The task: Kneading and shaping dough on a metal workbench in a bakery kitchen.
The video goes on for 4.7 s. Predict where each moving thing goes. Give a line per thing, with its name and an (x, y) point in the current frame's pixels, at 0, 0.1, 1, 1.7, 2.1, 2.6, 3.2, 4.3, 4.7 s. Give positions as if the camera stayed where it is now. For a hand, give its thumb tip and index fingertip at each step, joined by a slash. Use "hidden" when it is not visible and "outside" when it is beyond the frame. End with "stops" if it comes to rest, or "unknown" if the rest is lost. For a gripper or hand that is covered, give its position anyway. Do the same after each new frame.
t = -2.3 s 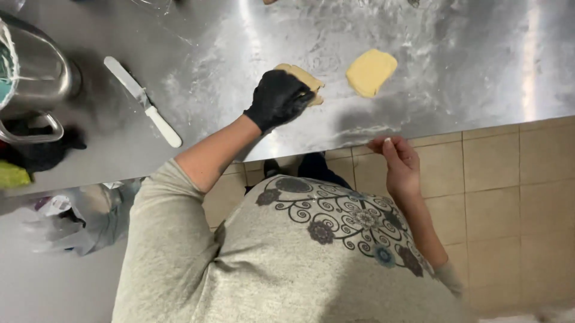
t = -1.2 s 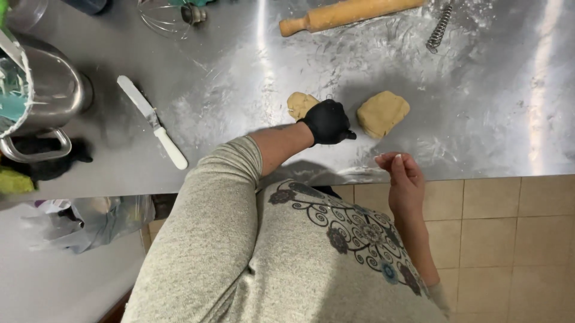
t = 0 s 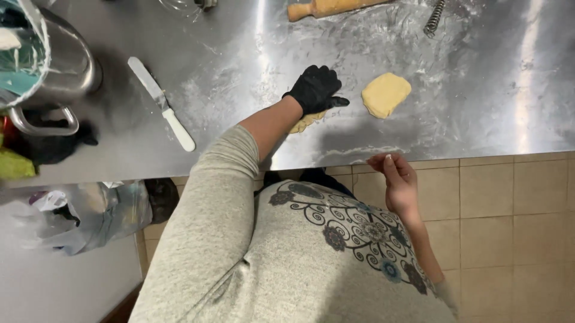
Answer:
yellow dough piece: (304, 117) (303, 113) (305, 125) (304, 119) (308, 96) (308, 106) (314, 87) (310, 109) (275, 98)
smooth yellow dough lump: (386, 95) (386, 95) (386, 95) (386, 95) (386, 95) (386, 95) (386, 95) (386, 95) (351, 89)
left hand: (343, 104)/(329, 90) (344, 101)/(329, 91) (351, 107)/(331, 102) (342, 103)/(335, 91) (352, 125)/(360, 90) (356, 125)/(354, 107) (331, 48)/(336, 49) (331, 102)/(330, 75) (363, 97)/(344, 75)
right hand: (388, 156)/(377, 157) (388, 154)/(377, 156) (392, 131)/(377, 133) (369, 146)/(361, 149) (372, 145)/(361, 149) (379, 129)/(365, 135) (378, 138)/(364, 143) (397, 123)/(390, 126) (402, 105)/(395, 108)

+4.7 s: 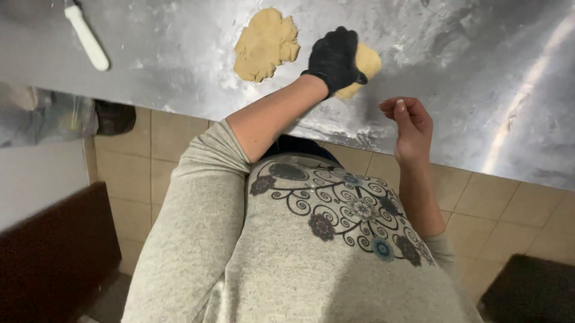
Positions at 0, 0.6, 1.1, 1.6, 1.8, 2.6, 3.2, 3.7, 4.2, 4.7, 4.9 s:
yellow dough piece: (265, 45) (295, 47) (300, 73) (312, 91) (314, 76) (317, 82) (300, 70) (297, 77) (316, 59) (324, 78) (317, 81)
smooth yellow dough lump: (358, 69) (293, 71) hidden hidden hidden hidden hidden hidden hidden hidden hidden
left hand: (362, 80)/(352, 47) (291, 65)/(289, 24) (355, 84)/(345, 66) (357, 84)/(337, 72) (362, 75)/(342, 58) (325, 119)/(333, 71) (359, 103)/(330, 91) (358, 98)/(328, 94) (337, 90)/(333, 84) (361, 76)/(351, 57) (340, 94)/(320, 76)
right hand: (400, 105)/(391, 105) (378, 108)/(370, 109) (362, 107)/(354, 109) (395, 110)/(387, 110) (401, 113)/(393, 112) (384, 124)/(377, 123) (385, 118)/(376, 120) (393, 118)/(383, 117) (385, 123)/(376, 124) stops

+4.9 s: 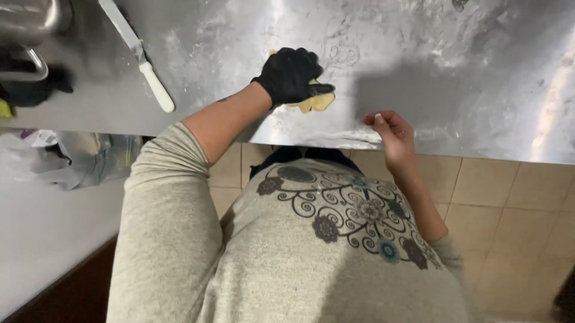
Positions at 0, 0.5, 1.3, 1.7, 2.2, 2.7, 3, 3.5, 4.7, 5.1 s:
yellow dough piece: (305, 90) (306, 103) (297, 111) (295, 102) (282, 87) (288, 106) (287, 106) (309, 84) (332, 87) (339, 76)
left hand: (329, 98)/(308, 84) (329, 92)/(310, 95) (301, 131)/(299, 89) (296, 124)/(297, 79) (312, 103)/(297, 67) (310, 97)/(295, 101) (314, 91)/(297, 99) (330, 112)/(316, 78) (340, 75)/(327, 63) (351, 60)/(325, 53)
right hand: (379, 123)/(370, 124) (386, 111)/(377, 113) (383, 113)/(375, 116) (372, 119)/(364, 121) (380, 122)/(371, 124) (370, 115)/(361, 118) (371, 114)/(360, 119) (382, 117)/(371, 121) (390, 128)/(379, 131) (389, 128)/(380, 129)

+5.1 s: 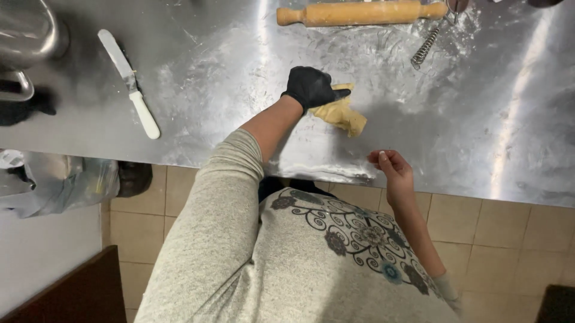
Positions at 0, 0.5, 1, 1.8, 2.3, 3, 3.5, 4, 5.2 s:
yellow dough piece: (335, 108) (355, 108) (343, 111) (346, 111) (344, 93) (322, 110) (336, 117) (319, 129) (307, 136)
left hand: (346, 94)/(323, 88) (357, 105)/(357, 83) (368, 123)/(367, 99) (373, 126)/(367, 119) (366, 129)/(363, 105) (314, 103)/(347, 79) (340, 105)/(355, 80) (337, 112)/(347, 100) (342, 120)/(321, 121)
right hand: (381, 153)/(373, 155) (377, 152)/(368, 154) (382, 158)/(373, 159) (383, 158)/(375, 158) (386, 164)/(378, 165) (380, 166)/(373, 166) (377, 164)/(370, 163) (386, 159)/(378, 160) (394, 165)/(383, 164)

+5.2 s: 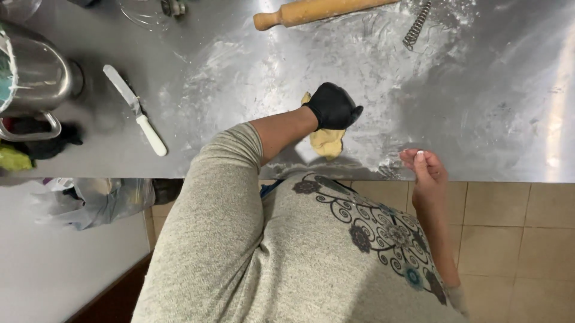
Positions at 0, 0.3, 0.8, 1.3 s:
yellow dough piece: (325, 131) (330, 125) (322, 99) (306, 102)
left hand: (360, 110)/(339, 114) (365, 109)/(343, 110) (302, 109)/(302, 86) (348, 126)/(343, 109)
right hand: (420, 152)/(409, 152) (412, 153)/(403, 153) (399, 153)/(391, 154) (395, 149)/(385, 151)

